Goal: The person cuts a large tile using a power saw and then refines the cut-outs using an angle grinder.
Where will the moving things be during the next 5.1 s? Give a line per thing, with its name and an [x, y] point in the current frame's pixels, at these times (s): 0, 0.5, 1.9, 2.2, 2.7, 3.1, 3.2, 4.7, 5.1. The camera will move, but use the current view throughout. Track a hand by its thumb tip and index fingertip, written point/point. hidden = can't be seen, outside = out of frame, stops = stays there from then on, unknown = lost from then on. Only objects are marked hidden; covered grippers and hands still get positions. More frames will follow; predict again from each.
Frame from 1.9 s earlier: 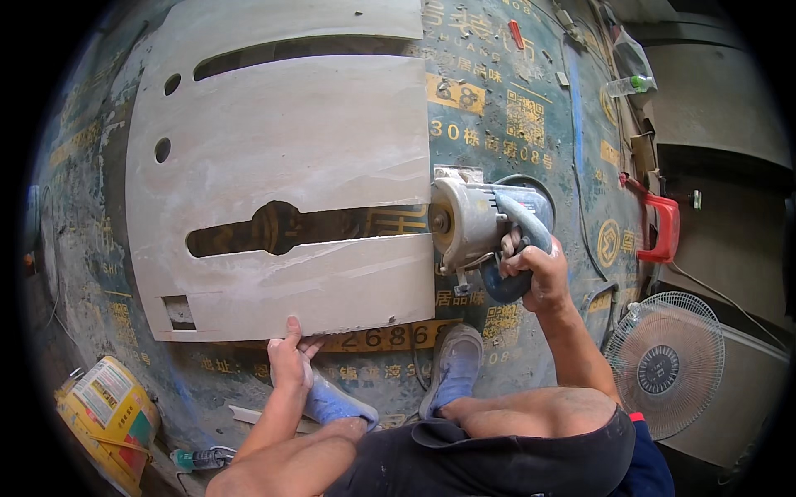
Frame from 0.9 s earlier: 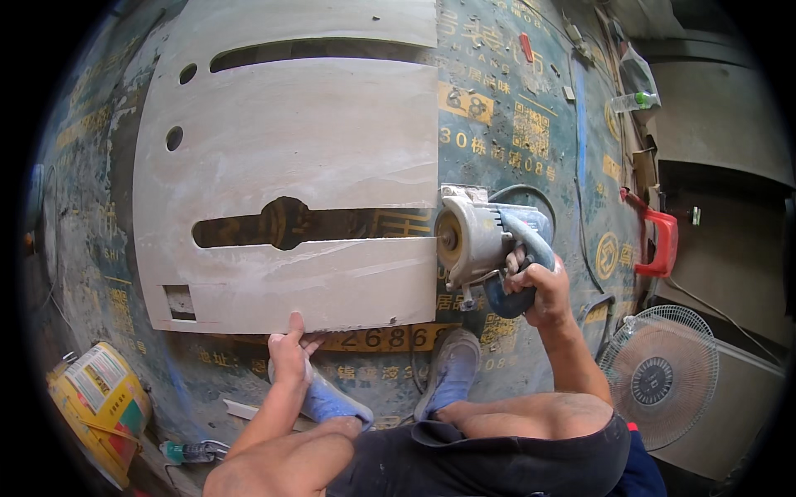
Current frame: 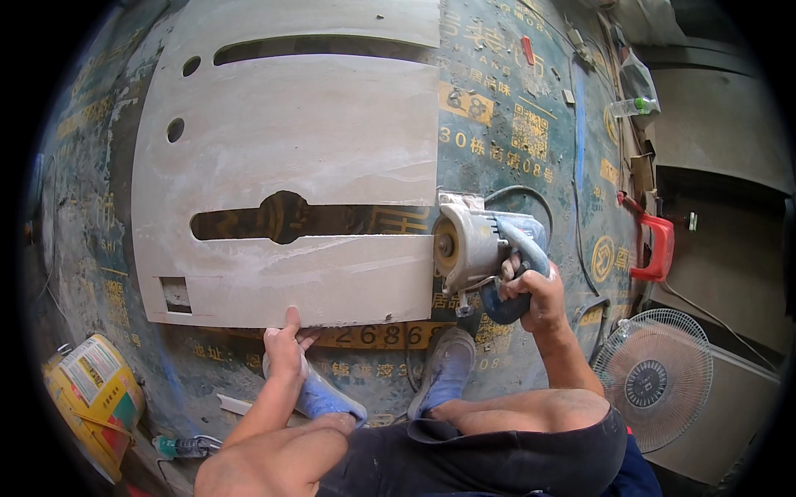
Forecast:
handheld circular power saw: [486, 247] [485, 250] [484, 264] [485, 269] [484, 275] [483, 281] [484, 281] [480, 293] [479, 299]
right hand: [520, 277]/[515, 266] [519, 282]/[514, 269] [518, 297]/[510, 283] [517, 303]/[513, 289] [517, 308]/[513, 296] [515, 312]/[513, 301] [516, 311]/[513, 301] [512, 326]/[506, 310] [510, 332]/[507, 320]

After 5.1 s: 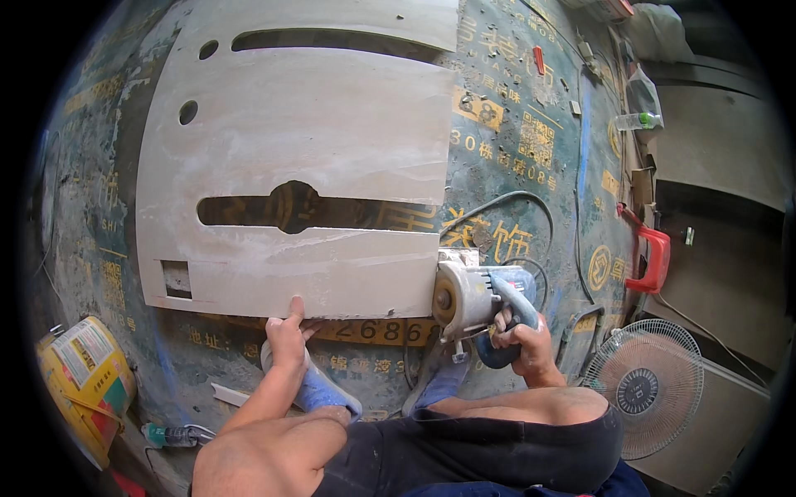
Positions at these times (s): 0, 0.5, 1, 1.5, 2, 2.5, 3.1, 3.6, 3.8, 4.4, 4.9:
large beige tile with cut-outs: [307, 124] [304, 125] [307, 115] [315, 111] [299, 110] stops
handheld circular power saw: [480, 299] [479, 307] [508, 292] [565, 263] [557, 253] [583, 248] stops
teal angle grinder: [169, 436] [169, 436] [169, 436] [169, 436] [169, 436] [169, 436] [169, 436] [169, 436] [169, 436] [178, 390] [403, 62]
left hand: [296, 295]/[302, 299] [292, 296]/[299, 299] [276, 296]/[283, 295] [262, 308]/[275, 314] [281, 319]/[287, 325] [283, 323]/[288, 328] [222, 362]/[221, 368] [213, 470]/[222, 477] [187, 427]/[195, 439] [187, 389]/[177, 388] [353, 237]/[321, 124]
right hand: [510, 332]/[508, 321] [505, 341]/[505, 329] [553, 312]/[545, 301] [612, 265]/[605, 265] [592, 278]/[593, 277] [597, 272]/[604, 265] [479, 288]/[473, 281] [463, 225]/[459, 227] [442, 258]/[441, 263] [400, 296]/[388, 304] [437, 274]/[391, 171]

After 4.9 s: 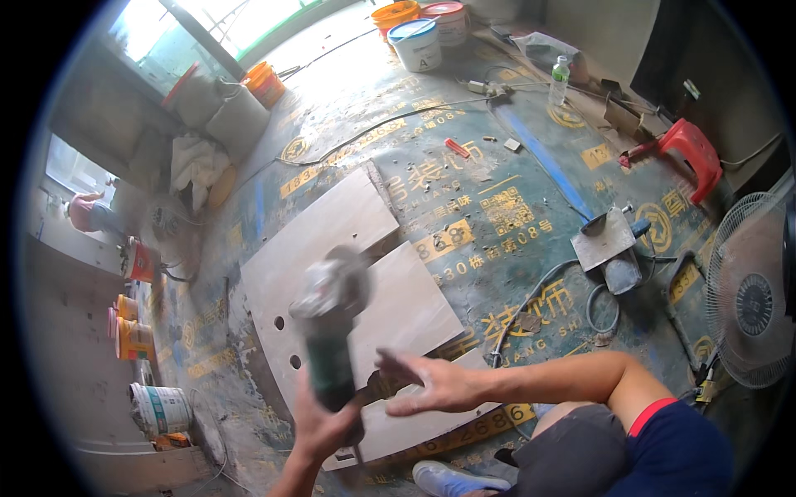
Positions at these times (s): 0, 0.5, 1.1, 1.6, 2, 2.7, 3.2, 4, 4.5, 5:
large beige tile with cut-outs: [363, 311] [363, 311] [363, 311] [358, 327] [358, 323] [355, 323] [356, 327] stops
teal angle grinder: [330, 338] [544, 256] [516, 290] [536, 318] [535, 333] [542, 359] [536, 380] [531, 379] [532, 377] [519, 364]
left hand: [371, 400]/[338, 361] [538, 360]/[531, 311] [554, 382]/[554, 350] [454, 420]/[478, 409] [454, 419]/[475, 406] [449, 427]/[467, 410] stops
right hand: [391, 404]/[383, 358] [532, 290]/[519, 291] [530, 302]/[518, 305] [561, 348]/[546, 329] [561, 360]/[546, 342] [581, 372]/[553, 350] [580, 377]/[544, 363] [577, 376]/[542, 360] [577, 374]/[545, 359] [565, 364]/[536, 348]

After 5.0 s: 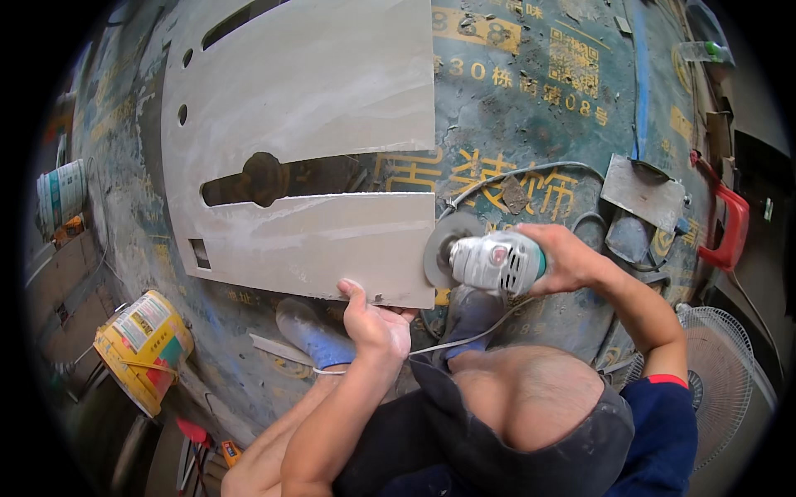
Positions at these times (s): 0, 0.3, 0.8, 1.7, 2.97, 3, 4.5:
teal angle grinder: [498, 263] [501, 225] [500, 239] [561, 189] [564, 161] [565, 160] [491, 131]
left hand: [341, 277]/[373, 259] [339, 276]/[370, 259] [341, 277]/[372, 260] [356, 261]/[377, 248] [343, 140]/[359, 135] [340, 140]/[357, 134] [305, 152]/[339, 144]
right hand: [529, 286]/[509, 239] [529, 266]/[512, 219] [531, 276]/[510, 228] [558, 240]/[553, 197] [557, 208]/[551, 163] [557, 207]/[550, 160] [540, 178]/[507, 125]

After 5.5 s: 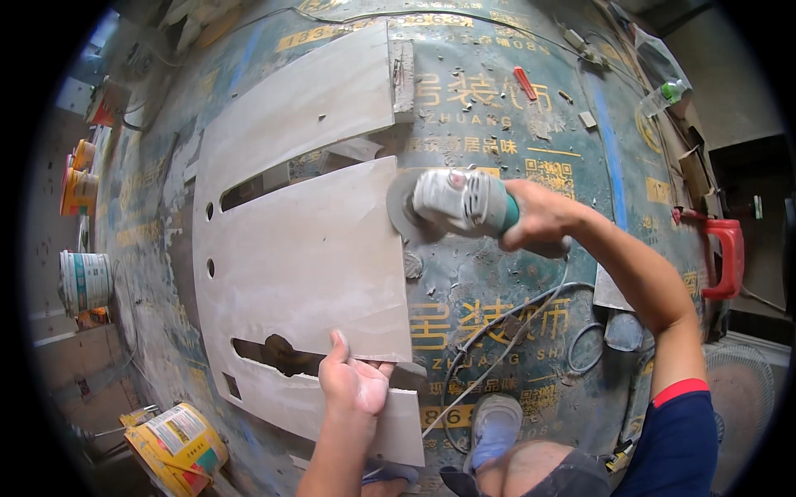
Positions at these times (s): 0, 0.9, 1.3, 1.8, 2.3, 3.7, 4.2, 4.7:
large beige tile with cut-outs: [296, 251] [295, 251] [295, 252] [295, 248] [287, 242] [293, 244] [279, 263] [286, 274]
teal angle grinder: [470, 205] [478, 317] [470, 294] [456, 255] [436, 224] [543, 135] [505, 96] [453, 157]
left hand: [335, 330]/[355, 318] [331, 331]/[355, 317] [332, 330]/[357, 318] [328, 330]/[351, 316] [320, 334]/[342, 321] [331, 338]/[360, 334] [316, 363]/[340, 348] [311, 371]/[337, 355]
right hand: [507, 243]/[484, 210] [521, 333]/[492, 291] [518, 322]/[492, 282] [485, 301]/[467, 267] [447, 256]/[429, 238] [535, 177]/[531, 147] [533, 141]/[513, 103] [502, 176]/[474, 143]

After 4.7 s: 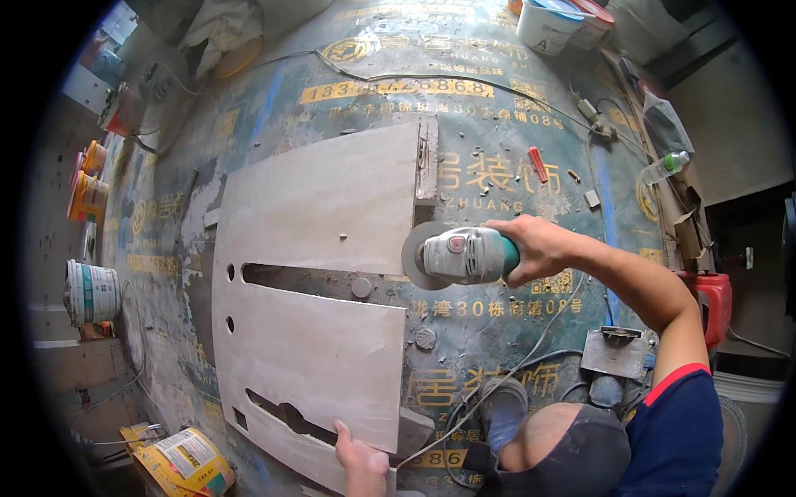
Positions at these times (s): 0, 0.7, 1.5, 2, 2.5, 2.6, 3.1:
teal angle grinder: [473, 256] [473, 166] [473, 150] [473, 200] [472, 170] [471, 175] [472, 244]
right hand: [513, 278]/[492, 242] [494, 203]/[483, 176] [487, 183]/[480, 163] [505, 233]/[485, 202] [498, 209]/[488, 184] [498, 213]/[486, 187] [509, 273]/[482, 234]

